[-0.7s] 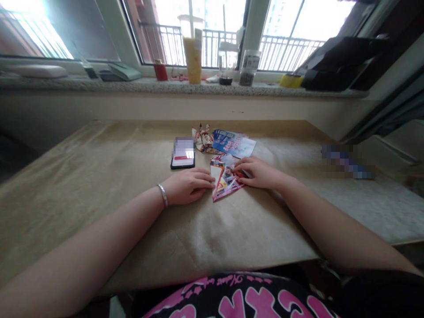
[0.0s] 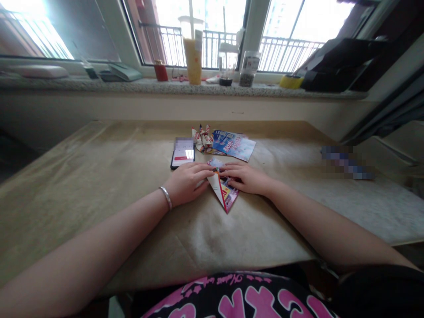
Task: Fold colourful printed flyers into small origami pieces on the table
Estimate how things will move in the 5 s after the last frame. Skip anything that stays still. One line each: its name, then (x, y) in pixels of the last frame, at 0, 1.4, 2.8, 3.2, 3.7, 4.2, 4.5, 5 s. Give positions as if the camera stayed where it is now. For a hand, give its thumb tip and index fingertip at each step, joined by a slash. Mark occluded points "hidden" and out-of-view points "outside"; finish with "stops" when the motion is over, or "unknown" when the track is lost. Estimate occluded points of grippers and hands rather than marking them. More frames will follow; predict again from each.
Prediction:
colourful printed flyer with a red-edged white back: (224, 185) (219, 179) (220, 172) stops
left hand: (209, 182)/(215, 176) (199, 187)/(196, 188) (190, 182)/(187, 185) (201, 178)/(194, 182) (206, 177)/(192, 181) (197, 181)/(188, 183) (195, 180)/(189, 182) (191, 176)/(190, 177)
right hand: (229, 182)/(219, 175) (236, 180)/(231, 180) (245, 176)/(243, 180) (239, 174)/(239, 176) (227, 177)/(239, 176) (237, 178)/(244, 177) (241, 178)/(243, 176) (241, 176)/(241, 173)

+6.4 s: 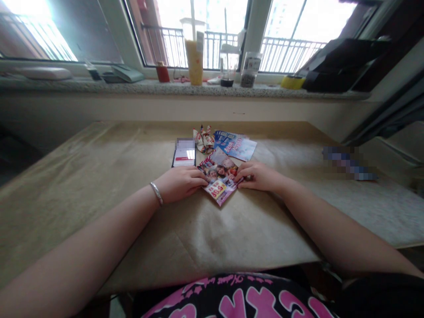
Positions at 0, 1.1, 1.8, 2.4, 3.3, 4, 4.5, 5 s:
colourful printed flyer with a red-edged white back: (219, 177) (216, 171) stops
left hand: (203, 186)/(209, 188) (208, 193)/(208, 191) (211, 182)/(203, 188) (207, 179)/(199, 183) (205, 178)/(199, 180) (202, 181)/(201, 185) (205, 180)/(200, 184) (211, 185)/(207, 186)
right hand: (237, 187)/(233, 184) (231, 183)/(228, 186) (230, 183)/(229, 187) (230, 181)/(224, 182) (228, 181)/(218, 181) stops

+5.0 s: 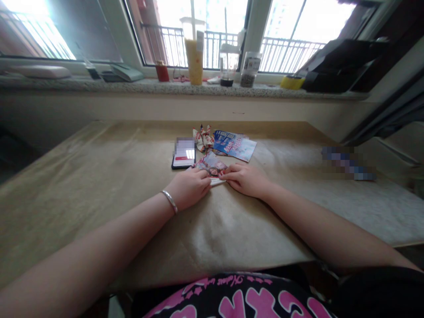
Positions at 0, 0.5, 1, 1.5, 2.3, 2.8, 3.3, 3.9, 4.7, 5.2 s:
left hand: (211, 185)/(207, 186) (213, 188)/(213, 183) (214, 193)/(218, 183) (214, 196)/(220, 183) (213, 194)/(219, 187) (213, 194)/(220, 187) (212, 195)/(221, 186) (213, 195)/(221, 186) (211, 191)/(218, 188) (201, 189)/(210, 193)
right hand: (227, 180)/(219, 180) (228, 180)/(225, 181) (229, 180)/(226, 182) (229, 184)/(223, 185) (232, 183)/(229, 186) (240, 180)/(236, 184) (249, 178)/(246, 182) (233, 182)/(229, 186) stops

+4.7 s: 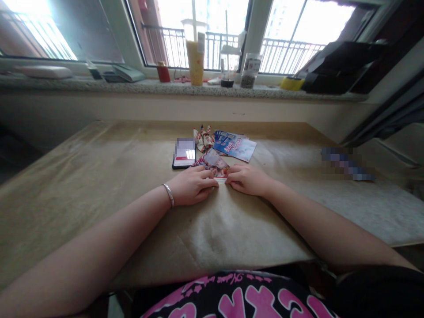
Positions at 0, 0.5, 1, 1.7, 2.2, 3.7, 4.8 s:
colourful printed flyer with a red-edged white back: (216, 167) (215, 170) (214, 169) (212, 170) (213, 170) (220, 169) (228, 176)
left hand: (211, 190)/(218, 187) (201, 187)/(210, 192) (197, 183)/(203, 193) (191, 183)/(198, 195) (194, 185)/(201, 192) (195, 186)/(203, 190) (204, 189)/(213, 189)
right hand: (230, 183)/(226, 186) (231, 183)/(226, 185) (230, 183)/(226, 185) (231, 184)/(226, 186) (233, 182)/(229, 185) (244, 176)/(242, 182) (240, 167)/(232, 156)

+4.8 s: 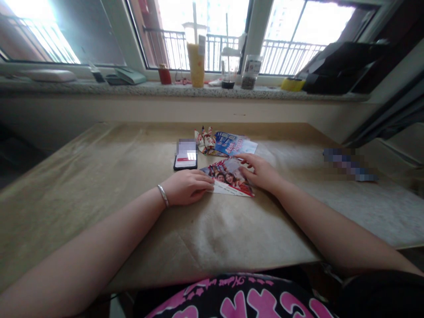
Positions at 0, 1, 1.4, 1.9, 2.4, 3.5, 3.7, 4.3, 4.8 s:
colourful printed flyer with a red-edged white back: (229, 178) (229, 177) (226, 163) (227, 167) (225, 171) (229, 175) (230, 174) (234, 176) (235, 176)
left hand: (206, 192)/(215, 191) (206, 183)/(215, 179) (207, 185)/(218, 176) (207, 188)/(215, 177) (207, 190)/(218, 180) (213, 191)/(222, 181) (213, 191)/(221, 181) (215, 198)/(227, 187) (214, 194)/(225, 188)
right hand: (242, 169)/(233, 158) (246, 167)/(240, 168) (238, 168)/(234, 163) (236, 179)/(232, 175) (235, 183)/(232, 186) (238, 174)/(241, 175) (239, 175)/(242, 175) (244, 174)/(245, 175) (244, 175)/(245, 175)

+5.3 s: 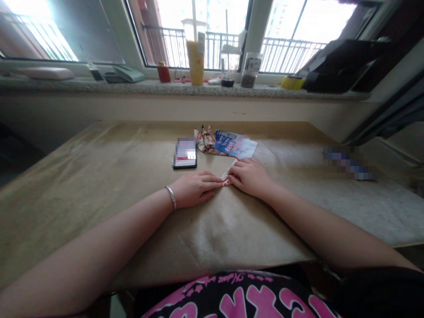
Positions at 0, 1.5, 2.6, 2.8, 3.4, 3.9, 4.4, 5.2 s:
left hand: (214, 192)/(226, 185) (208, 191)/(216, 192) (213, 191)/(220, 190) (213, 192)/(220, 190) (212, 190)/(221, 188) (210, 190)/(219, 191) (206, 190)/(215, 194) (212, 192)/(222, 188)
right hand: (230, 175)/(231, 176) (223, 186)/(226, 186) (223, 183)/(228, 182) stops

